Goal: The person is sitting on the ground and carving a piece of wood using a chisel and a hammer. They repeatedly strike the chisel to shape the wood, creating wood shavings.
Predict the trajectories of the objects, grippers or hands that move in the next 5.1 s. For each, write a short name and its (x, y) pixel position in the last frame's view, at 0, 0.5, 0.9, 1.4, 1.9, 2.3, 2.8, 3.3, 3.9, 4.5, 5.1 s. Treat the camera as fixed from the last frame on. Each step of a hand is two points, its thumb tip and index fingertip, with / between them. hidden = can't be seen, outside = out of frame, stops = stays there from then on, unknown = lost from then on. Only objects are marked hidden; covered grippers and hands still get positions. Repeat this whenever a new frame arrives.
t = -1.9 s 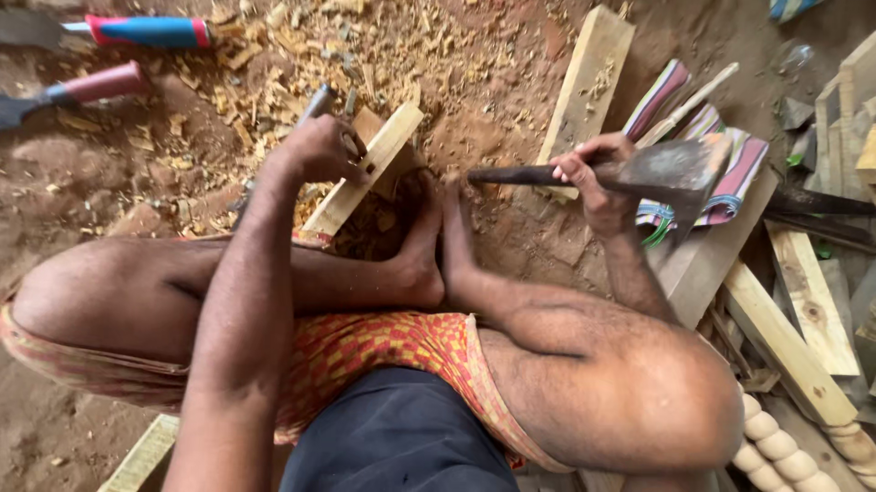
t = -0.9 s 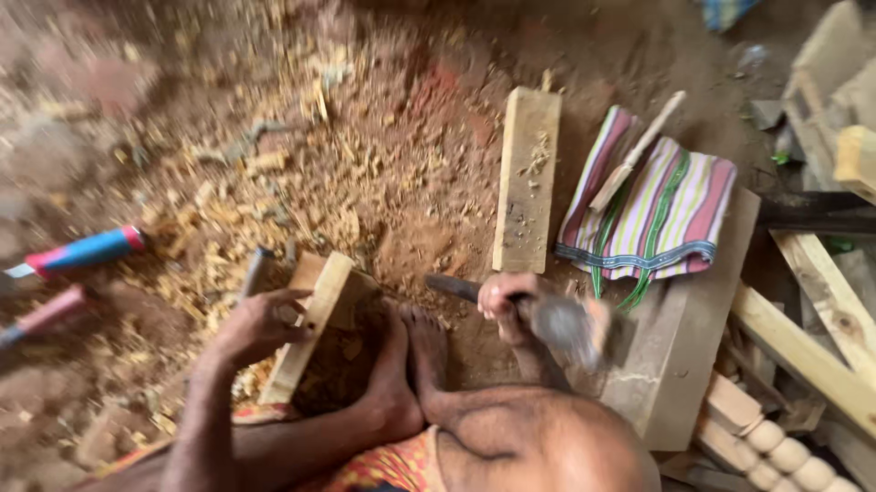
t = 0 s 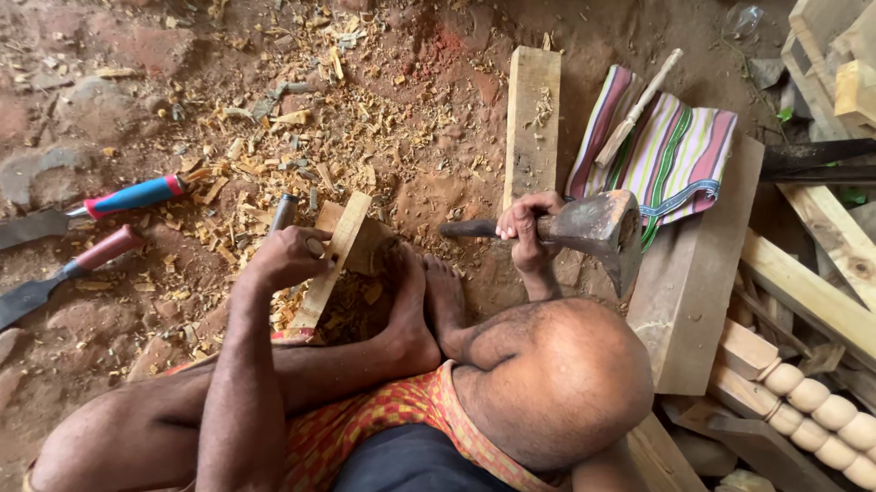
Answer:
iron adze hammer with dark handle: (568, 228) (566, 200) (579, 198) (619, 218) (621, 216) (597, 201) (504, 178) (467, 195) (439, 203) (542, 205) (551, 227)
narrow chisel with round wooden handle: (285, 257) (281, 268) (336, 212) (385, 187) (403, 188) (405, 180) (397, 203) (381, 222) (374, 216) (367, 210) (372, 183)
left hand: (329, 267)/(330, 247) (327, 252)/(327, 254) (375, 227)/(349, 207) (420, 188)/(388, 193) (433, 195)/(414, 192) (424, 190)/(412, 187) (414, 216)/(409, 208) (400, 227)/(403, 225) (389, 228)/(386, 220) (400, 193)/(385, 209) (375, 196)/(383, 202)
right hand: (523, 209)/(520, 210) (520, 190)/(526, 187) (519, 191)/(533, 183) (569, 202)/(569, 204) (576, 200)/(575, 199) (552, 189)/(561, 182) (463, 234)/(477, 228) (463, 253)/(471, 242) (438, 249)/(437, 231) (480, 207)/(501, 197) (492, 225)/(513, 210)

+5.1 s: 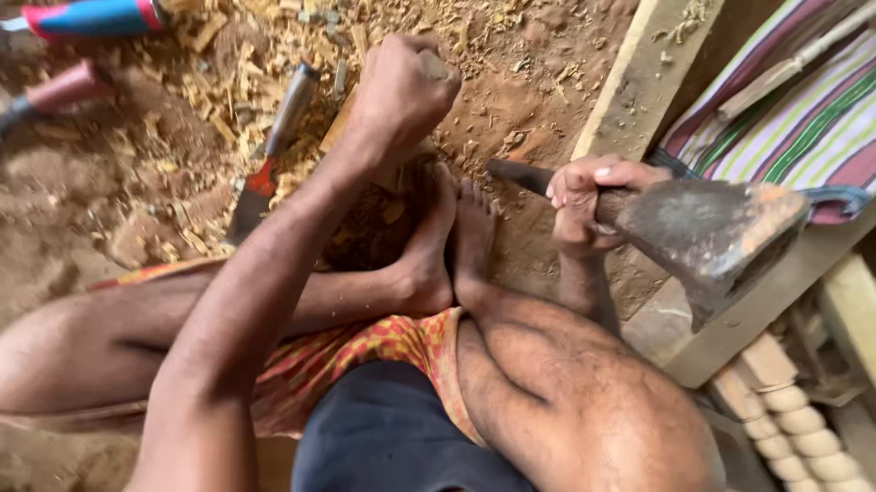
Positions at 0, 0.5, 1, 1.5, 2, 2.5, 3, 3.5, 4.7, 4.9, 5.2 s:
iron adze hammer with dark handle: (657, 221) (677, 229) (704, 253) (732, 263) (728, 229) (632, 152) (529, 138) (502, 151) (661, 180) (681, 182) (668, 176)
narrow chisel with round wooden handle: (431, 68) (399, 95) (356, 131) (446, 100) (468, 92) (456, 131) hidden hidden (381, 142) (405, 116) (417, 106)
left hand: (431, 90)/(439, 100) (431, 60)/(440, 81) (422, 149)/(381, 138) (479, 113)/(446, 94) (502, 116)/(469, 114) (478, 161)/(466, 146) (462, 167)/(479, 131) (449, 157)/(465, 129) (444, 113)/(424, 135) (450, 99)/(436, 117) (464, 98)/(453, 66)
right hand: (578, 190)/(612, 178) (599, 202)/(627, 184) (622, 216)/(653, 203) (662, 215)/(675, 208) (676, 198)/(706, 172) (541, 197)/(552, 187) (502, 189)/(512, 160) (484, 173)/(501, 133) (584, 148)/(613, 144) (601, 141)/(633, 141) (594, 138)/(626, 138)

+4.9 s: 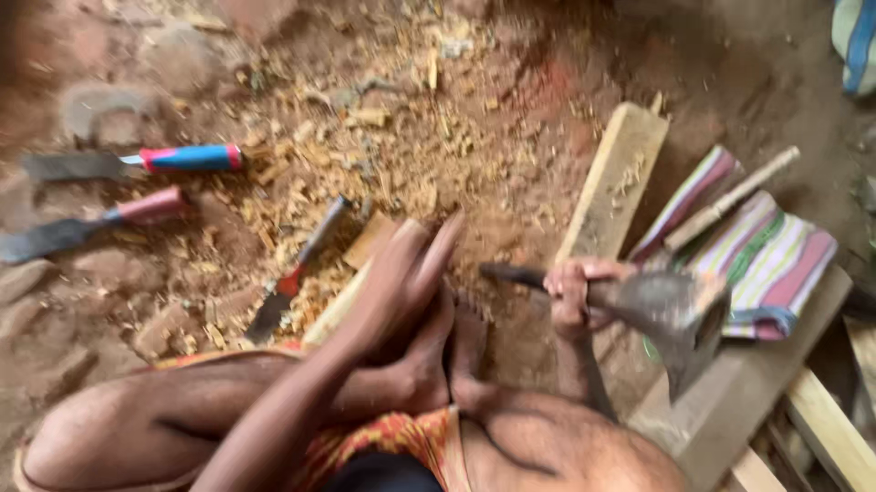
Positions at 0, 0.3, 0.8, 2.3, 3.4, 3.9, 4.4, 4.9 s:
iron adze hammer with dark handle: (637, 301) (626, 296) (612, 304) (649, 334) (662, 328) (667, 328) stops
narrow chisel with round wooden handle: (422, 243) (427, 235) (448, 183) (286, 282) (353, 245) (372, 238) (374, 231) (399, 238)
left hand: (457, 233)/(444, 244) (465, 230)/(456, 208) (435, 190)/(446, 181) (375, 284)/(367, 272) (395, 249)/(376, 240) (421, 242)/(396, 244) (421, 235)/(396, 239) (446, 253)/(415, 253)
right hand: (572, 267)/(596, 268) (566, 264)/(590, 266) (566, 275)/(589, 273) (597, 291)/(624, 293) (605, 286)/(627, 287) (613, 285)/(633, 284) (625, 285)/(641, 280) (614, 288)/(634, 283)

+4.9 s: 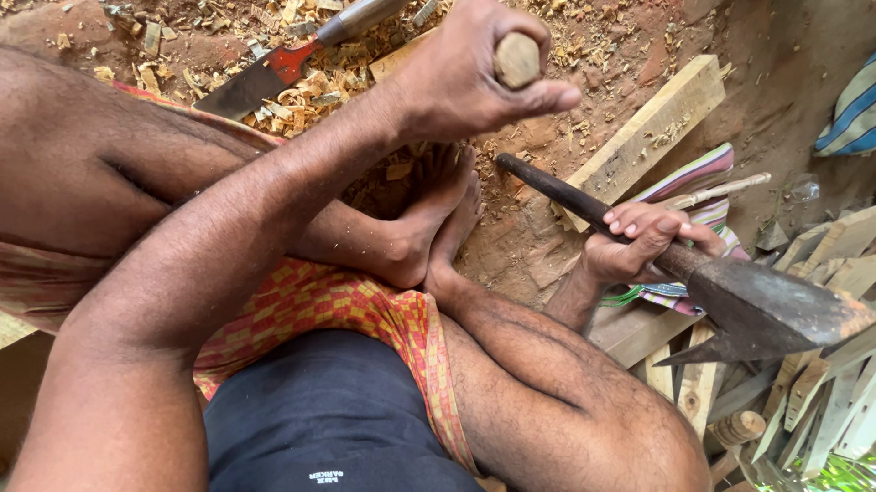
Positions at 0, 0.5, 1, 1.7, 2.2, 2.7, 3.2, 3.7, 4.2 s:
iron adze hammer with dark handle: (709, 280) (790, 239) (793, 287) outside (644, 230) (690, 250) (702, 258) (707, 264) (714, 268)
narrow chisel with round wooden handle: (516, 60) (516, 99) (526, 125) (497, 112) (544, 83) (453, 141) (445, 39) (474, 28) (438, 58)
left hand: (572, 107)/(520, 92) (543, 131)/(512, 116) (542, 149)/(518, 140) (513, 142)/(496, 132) (556, 123)/(533, 114) (528, 150)/(513, 151) (515, 66)/(475, 70) (539, 58)/(497, 63) (525, 34)/(488, 47)
right hand: (674, 225)/(691, 227) (653, 208)/(699, 189) outside/(856, 256) (768, 248)/(823, 187) (572, 194)/(607, 185) (639, 192)/(663, 204) (655, 198)/(677, 211) (668, 207)/(688, 217) (672, 210)/(692, 218)

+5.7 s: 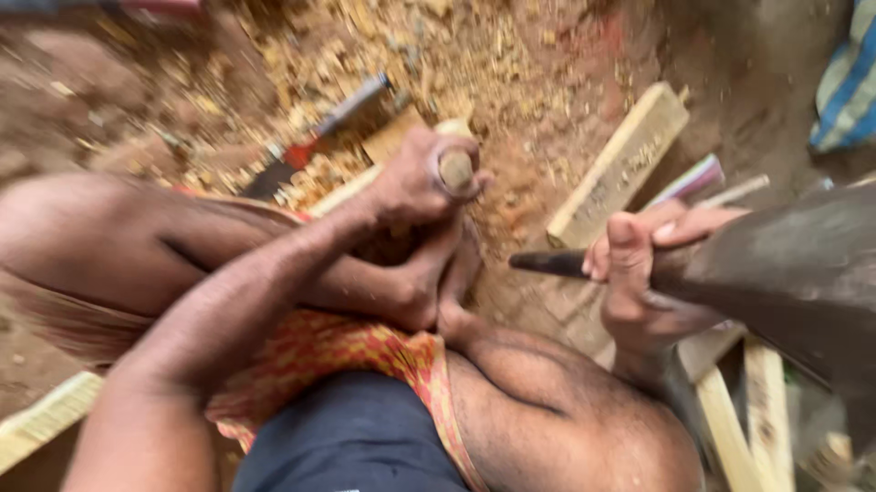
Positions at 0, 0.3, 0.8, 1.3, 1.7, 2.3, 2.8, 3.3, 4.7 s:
iron adze hammer with dark handle: (739, 267) (534, 192) (542, 213) (619, 252) (627, 276) (640, 245) (643, 254) (649, 278) (515, 206)
narrow chisel with round wooden handle: (454, 169) (444, 159) (446, 172) (453, 190) (441, 173) (325, 131) (312, 147) (474, 154) hidden
left hand: (483, 181)/(464, 180) (481, 177)/(479, 164) (474, 185)/(468, 173) (468, 191)/(468, 191) (491, 187)/(482, 185) (414, 139)/(398, 131) (392, 178)/(403, 150) (512, 186)/(474, 163) (460, 187)/(467, 176)
right hand: (600, 220)/(581, 231) (507, 231)/(517, 201) (504, 205)/(498, 188) (559, 216)/(585, 214) (583, 241)/(603, 239) (593, 207)/(617, 210) (593, 214)/(616, 218) (602, 236)/(623, 242) (501, 226)/(520, 211)

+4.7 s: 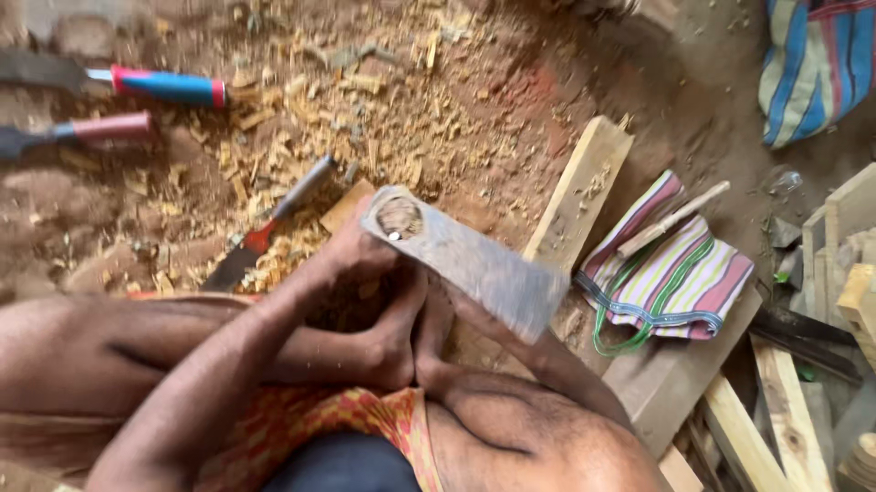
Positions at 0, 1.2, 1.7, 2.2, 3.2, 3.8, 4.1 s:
iron adze hammer with dark handle: (458, 262) (526, 236) (658, 204) (603, 242) (643, 190) (584, 251) (602, 270)
narrow chisel with round wooden handle: hidden hidden (439, 197) (425, 229) (455, 194) (441, 168) (443, 168)
left hand: (413, 247)/(418, 236) (445, 223)/(437, 216) (449, 217)/(440, 223) (446, 214)/(430, 226) (452, 210)/(445, 224) (445, 189)/(445, 184) (437, 190)/(440, 184)
right hand: (450, 283)/(463, 267) (470, 241)/(481, 239) (567, 205)/(582, 196) (523, 242)/(543, 238) (566, 213)/(578, 213) (524, 239)/(548, 235) (543, 246)/(565, 247)

